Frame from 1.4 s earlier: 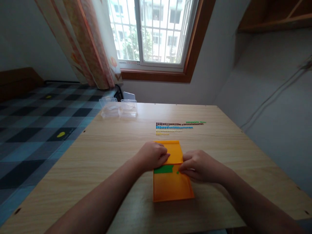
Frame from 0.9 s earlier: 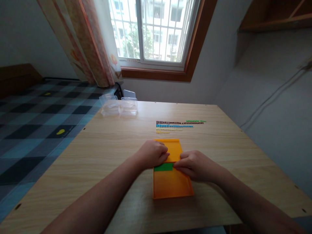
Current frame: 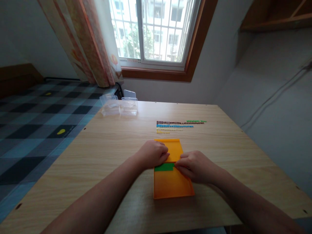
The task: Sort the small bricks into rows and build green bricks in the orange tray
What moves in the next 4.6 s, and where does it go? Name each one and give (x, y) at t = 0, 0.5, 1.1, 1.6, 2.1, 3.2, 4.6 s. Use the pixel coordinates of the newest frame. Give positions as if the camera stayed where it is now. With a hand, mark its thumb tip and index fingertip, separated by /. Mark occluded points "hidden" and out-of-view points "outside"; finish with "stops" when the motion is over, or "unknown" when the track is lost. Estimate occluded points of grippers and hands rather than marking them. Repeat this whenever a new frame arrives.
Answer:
small green brick: hidden (187, 120) (187, 120) (186, 120) (185, 119) (178, 176) (173, 167)
left hand: (167, 155)/(161, 158) (165, 148)/(157, 154) (154, 131)/(146, 140) (154, 132)/(147, 140) (154, 132)/(147, 140) (158, 136)/(150, 144) (166, 148)/(158, 154)
right hand: (179, 167)/(183, 173) (191, 142)/(188, 143) (192, 125)/(189, 123) (186, 119)/(185, 119) (186, 119)/(185, 117) (184, 173)/(184, 177) (179, 170)/(177, 173)

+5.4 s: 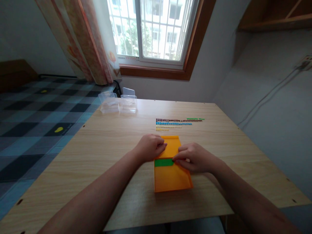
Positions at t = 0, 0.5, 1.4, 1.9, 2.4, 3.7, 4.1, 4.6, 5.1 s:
small green brick: hidden hidden hidden hidden (208, 114) (175, 167) (174, 164) stops
left hand: (165, 145)/(158, 151) (157, 131)/(148, 139) (156, 131)/(148, 138) (156, 131)/(147, 139) (158, 133)/(150, 141) (168, 149)/(161, 153) (168, 150)/(161, 154) (169, 150)/(161, 155) (165, 143)/(157, 149)
right hand: (179, 161)/(175, 163) (193, 127)/(189, 124) (190, 113)/(188, 115) unknown

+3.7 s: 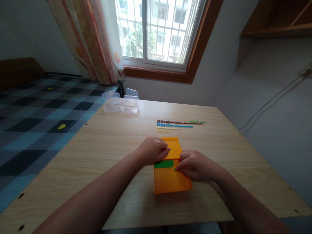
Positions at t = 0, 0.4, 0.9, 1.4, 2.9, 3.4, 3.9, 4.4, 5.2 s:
small green brick: hidden hidden hidden hidden hidden hidden (179, 175) (176, 184) (176, 184)
left hand: (168, 150)/(161, 155) (168, 152)/(161, 156) (169, 152)/(161, 156) (165, 145)/(157, 150) (159, 135)/(150, 141) (159, 135)/(151, 142) (162, 139)/(153, 144) (162, 139)/(153, 144) (169, 151)/(166, 151)
right hand: (181, 170)/(177, 174) (179, 167)/(177, 172) (180, 167)/(178, 171) (185, 148)/(182, 149) (191, 122)/(190, 122) (190, 120)/(189, 121) (182, 172)/(181, 174) stops

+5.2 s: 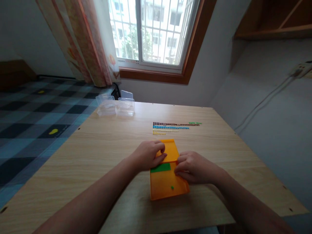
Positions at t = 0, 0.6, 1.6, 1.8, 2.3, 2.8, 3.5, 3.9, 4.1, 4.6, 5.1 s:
small green brick: (175, 174) (171, 165) hidden hidden hidden hidden hidden hidden hidden hidden hidden
small green brick: (172, 188) (172, 188) (172, 190) (173, 184) (174, 182) (175, 174) (172, 167) (172, 167) (172, 166) hidden hidden
left hand: (165, 155)/(162, 155) (164, 160)/(165, 163) (166, 161)/(165, 164) (165, 161)/(165, 163) (165, 162)/(165, 164) (165, 162)/(166, 164) (165, 162)/(166, 164) (165, 163)/(166, 164) (165, 162)/(166, 164) (153, 137)/(154, 140) (149, 132)/(150, 135)
right hand: (178, 173)/(178, 178) (177, 167)/(174, 170) (175, 189)/(176, 194) (177, 183)/(179, 189) (178, 182)/(179, 186) (177, 172)/(178, 176) (176, 168)/(176, 173) (176, 167)/(175, 169) (183, 150)/(183, 154) (196, 128)/(192, 127) (202, 116)/(200, 116)

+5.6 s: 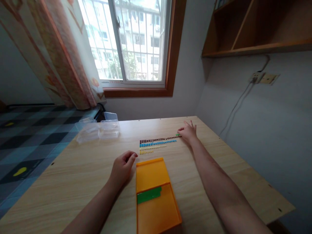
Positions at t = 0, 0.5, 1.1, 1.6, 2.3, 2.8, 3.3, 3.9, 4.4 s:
left hand: (135, 155)/(137, 158) (135, 156)/(137, 159) (136, 156)/(138, 159) (136, 156)/(138, 160) (135, 156)/(138, 160) (136, 156)/(138, 160) (136, 157)/(138, 160) (140, 159)/(142, 163) (141, 160)/(143, 163)
right hand: (178, 132)/(178, 131) (178, 134)/(178, 134) (177, 134)/(176, 133) (176, 134)/(176, 134) (182, 129)/(181, 128) (179, 134)/(178, 134) (178, 134)/(177, 134) (177, 154)/(176, 156) (167, 213)/(167, 220)

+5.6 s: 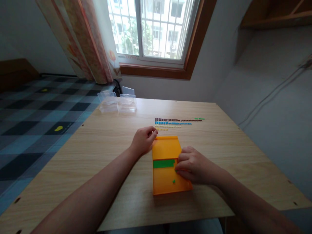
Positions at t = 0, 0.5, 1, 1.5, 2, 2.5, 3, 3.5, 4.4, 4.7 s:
small green brick: (174, 181) (174, 181) (174, 181) (174, 181) (174, 179) (175, 166) (175, 164) (174, 164) hidden hidden
small green brick: (176, 170) (177, 168) (176, 168) (174, 162) hidden hidden hidden hidden hidden hidden
left hand: (156, 132)/(157, 136) (156, 132)/(156, 137) (168, 151)/(169, 152) (171, 155)/(167, 158) (171, 155)/(170, 157) (170, 157)/(170, 159) (170, 157)/(170, 159) (170, 156)/(167, 159) (147, 125)/(145, 134) (147, 125)/(145, 133)
right hand: (179, 170)/(178, 174) (179, 168)/(179, 172) (179, 168)/(178, 172) (178, 164)/(176, 167) (177, 176)/(175, 179) (178, 168)/(178, 172) (178, 166)/(177, 170) (183, 160)/(179, 163) (212, 114)/(209, 115) (209, 108)/(207, 112)

